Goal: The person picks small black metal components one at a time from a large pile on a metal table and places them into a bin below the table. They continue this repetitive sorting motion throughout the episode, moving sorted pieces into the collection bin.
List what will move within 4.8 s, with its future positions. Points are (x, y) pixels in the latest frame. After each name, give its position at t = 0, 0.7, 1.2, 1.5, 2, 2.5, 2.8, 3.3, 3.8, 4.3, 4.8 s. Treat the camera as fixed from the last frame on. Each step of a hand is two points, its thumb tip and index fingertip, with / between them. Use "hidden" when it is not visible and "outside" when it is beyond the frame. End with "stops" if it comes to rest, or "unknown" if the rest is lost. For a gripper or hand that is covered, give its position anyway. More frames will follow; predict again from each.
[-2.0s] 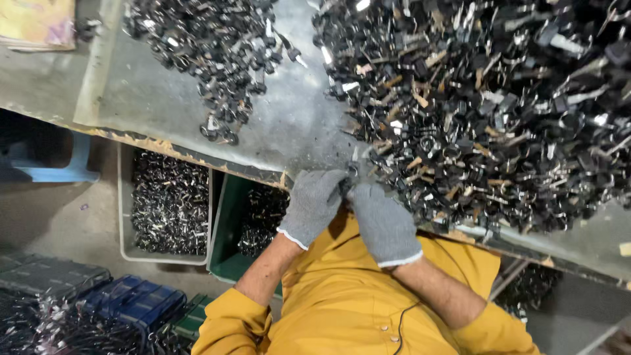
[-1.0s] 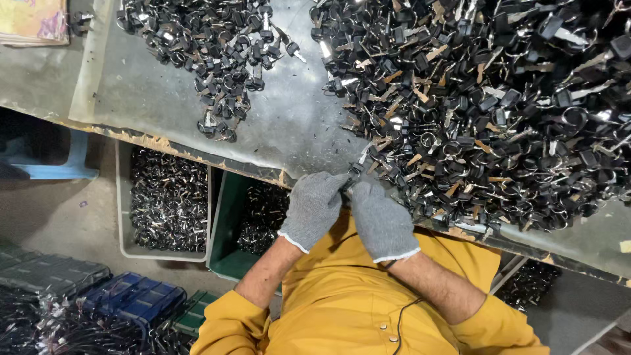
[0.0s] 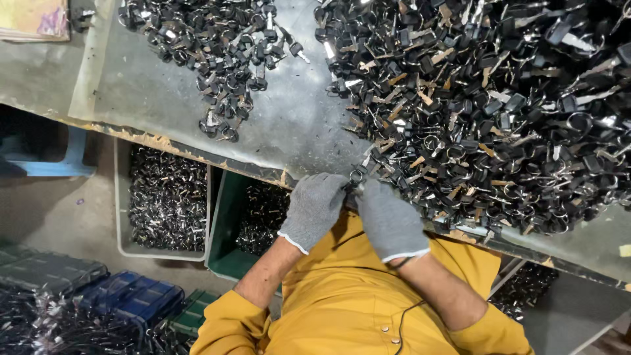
black-headed keys on a ring: (358, 173) (356, 169) (351, 170) (315, 150) (251, 116) stops
black-headed keys on a ring: hidden hidden hidden hidden (350, 151) (351, 173) stops
small metal hand tool: hidden (361, 191) (352, 185) (353, 185) (352, 193) (357, 182) hidden hidden hidden hidden (349, 187)
left hand: (341, 189)/(346, 178) (346, 168)/(355, 146) (337, 184)/(340, 177) (316, 154)/(312, 141) (345, 163)/(339, 161) (336, 182)/(341, 168) (340, 181)/(341, 177) (340, 186)/(344, 176) (338, 186)/(349, 173) (339, 185)/(341, 179) (337, 189)/(348, 174)
right hand: (360, 198)/(373, 189) (362, 207)/(373, 198) (360, 185)/(369, 174) (352, 190)/(364, 178) (353, 208)/(362, 186) (354, 195)/(369, 187) (363, 187)/(368, 185) (360, 191)/(368, 187) (357, 193)/(368, 190) (359, 198)/(369, 179) (352, 197)/(361, 191)

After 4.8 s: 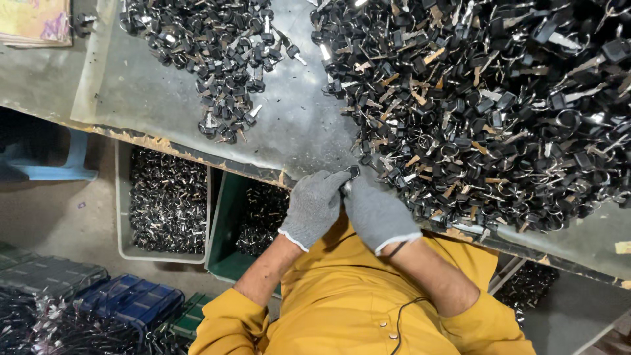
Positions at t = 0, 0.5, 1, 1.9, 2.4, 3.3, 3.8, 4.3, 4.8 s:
small metal hand tool: (347, 187) (349, 188) (346, 198) (359, 183) (347, 186) (356, 187) (353, 185) (349, 183) (346, 181)
left hand: (335, 190)/(346, 174) (338, 186)/(329, 189) (348, 176)/(346, 168) (339, 184)/(333, 170) (306, 160)/(308, 149) (345, 175)/(341, 154) (339, 178)/(337, 174) (340, 180)/(340, 175) (336, 181)/(345, 167)
right hand: (350, 197)/(359, 191) (353, 200)/(360, 175) (351, 214)/(362, 202) (355, 193)/(367, 179) (349, 194)/(360, 188) (355, 201)/(368, 159) (360, 187)/(372, 158) (361, 182)/(374, 162) (355, 185)/(362, 163)

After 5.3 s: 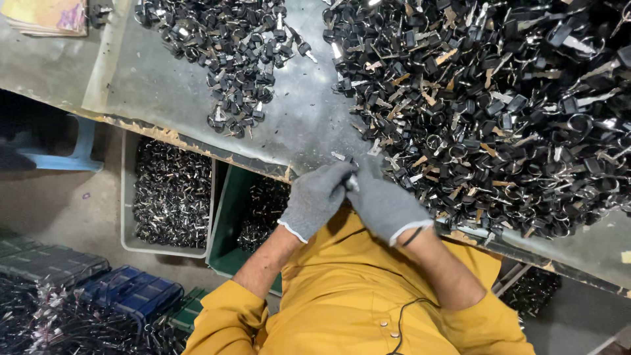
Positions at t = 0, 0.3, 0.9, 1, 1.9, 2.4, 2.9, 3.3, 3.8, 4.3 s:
black-headed keys on a ring: (348, 165) (352, 175) (356, 179) (354, 173) (354, 169) (354, 174) (357, 168) (354, 164) (354, 174) (356, 176)
left hand: (341, 183)/(348, 165) (343, 185)/(338, 182) (346, 188)/(338, 190) (347, 188)/(336, 190) (346, 175)/(347, 162) (342, 181)/(342, 174) (345, 180)/(343, 177) (340, 181)/(352, 164) (342, 182)/(338, 180) (348, 185)/(341, 186)
right hand: (352, 193)/(364, 168) (360, 194)/(371, 187) (366, 191)/(375, 184) (357, 195)/(363, 182) (359, 201)/(371, 187) (356, 196)/(366, 185) (364, 188)/(377, 187) (359, 187)/(371, 183) (359, 200)/(371, 187) (364, 192)/(376, 189)

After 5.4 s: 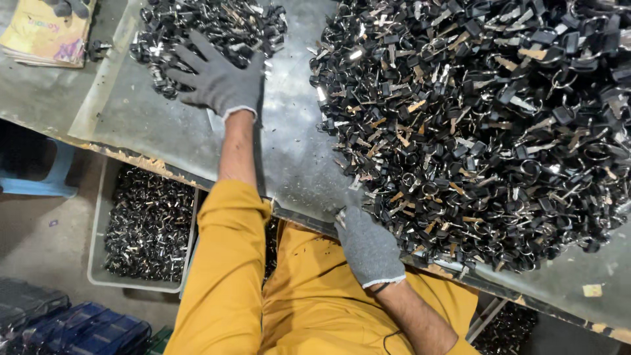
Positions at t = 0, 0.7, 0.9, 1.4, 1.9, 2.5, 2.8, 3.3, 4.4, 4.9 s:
black-headed keys on a ring: hidden (324, 130) (325, 132) (315, 188) (328, 194) (333, 199) (337, 199) (342, 203) (337, 211) (336, 208)
small heap of black-headed keys: (205, 41) (199, 68) stops
left hand: (264, 54)/(183, 25) (330, 135)/(317, 117) (318, 134)/(315, 128) (320, 201)/(325, 193) (332, 211)/(324, 179) (328, 210)/(330, 206) (330, 209)/(327, 202) (327, 212)/(326, 209) (325, 217)/(321, 215) (326, 226)/(320, 223)
right hand: (338, 225)/(350, 192) (336, 228)/(349, 198) (337, 227)/(348, 198) (339, 229)/(351, 214) (339, 232)/(352, 218) (340, 222)/(346, 214) (349, 218)/(348, 211) (343, 222)/(354, 218) (343, 231)/(354, 208) (336, 228)/(348, 200)

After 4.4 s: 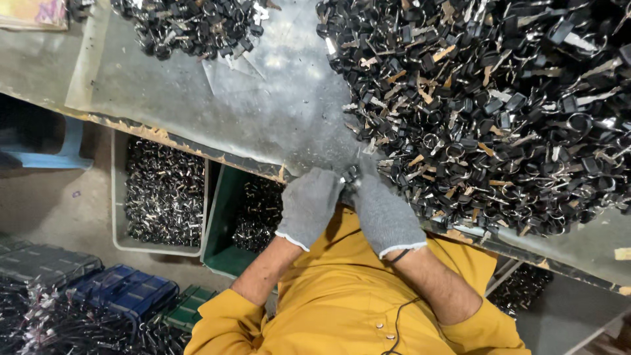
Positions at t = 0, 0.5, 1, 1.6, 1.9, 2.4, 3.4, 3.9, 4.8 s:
black-headed keys on a ring: (350, 177) (349, 173) (347, 167) (356, 169) (351, 168) (354, 169) (350, 178) (350, 172) (267, 61)
left hand: (338, 182)/(334, 181) (339, 192)/(333, 189) (337, 177)/(326, 141) (339, 179)/(339, 163) (336, 181)/(339, 171) (338, 178)/(339, 169) (338, 183)/(336, 179) (339, 186)/(331, 190) (354, 142)/(345, 119)
right hand: (357, 197)/(368, 172) (350, 193)/(362, 164) (355, 197)/(373, 160) (357, 193)/(367, 186) (355, 192)/(365, 189) (355, 194)/(367, 188) (357, 199)/(372, 189) (358, 191)/(371, 162) (345, 198)/(355, 182)

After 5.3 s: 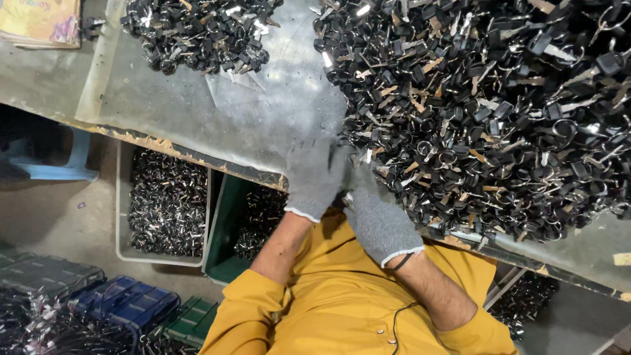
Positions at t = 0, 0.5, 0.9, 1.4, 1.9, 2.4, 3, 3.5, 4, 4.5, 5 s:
black-headed keys on a ring: (341, 150) (343, 172) (355, 176) (356, 170) (353, 182) (344, 177) stops
small metal hand tool: (348, 199) (348, 202) (351, 200) (355, 197) (359, 194) (352, 197) (355, 185) (353, 192) (355, 185) (357, 178) (347, 196)
left hand: (349, 154)/(336, 150) (341, 185)/(331, 154) (360, 183)/(359, 172) (341, 188)/(340, 184) (341, 191)/(333, 189) (336, 190)/(327, 191) (339, 188)/(341, 178) (337, 186)/(338, 178) (331, 188)/(337, 170) (334, 188)/(336, 174) (333, 193)/(340, 178)
right hand: (347, 213)/(356, 186) (350, 215)/(359, 195) (356, 220)/(363, 208) (357, 193)/(369, 189) (361, 206)/(370, 178) (353, 210)/(358, 173) (352, 199)/(362, 186) (359, 200)/(370, 172) (357, 197)/(361, 192) (351, 189)/(365, 171) (353, 198)/(361, 170)

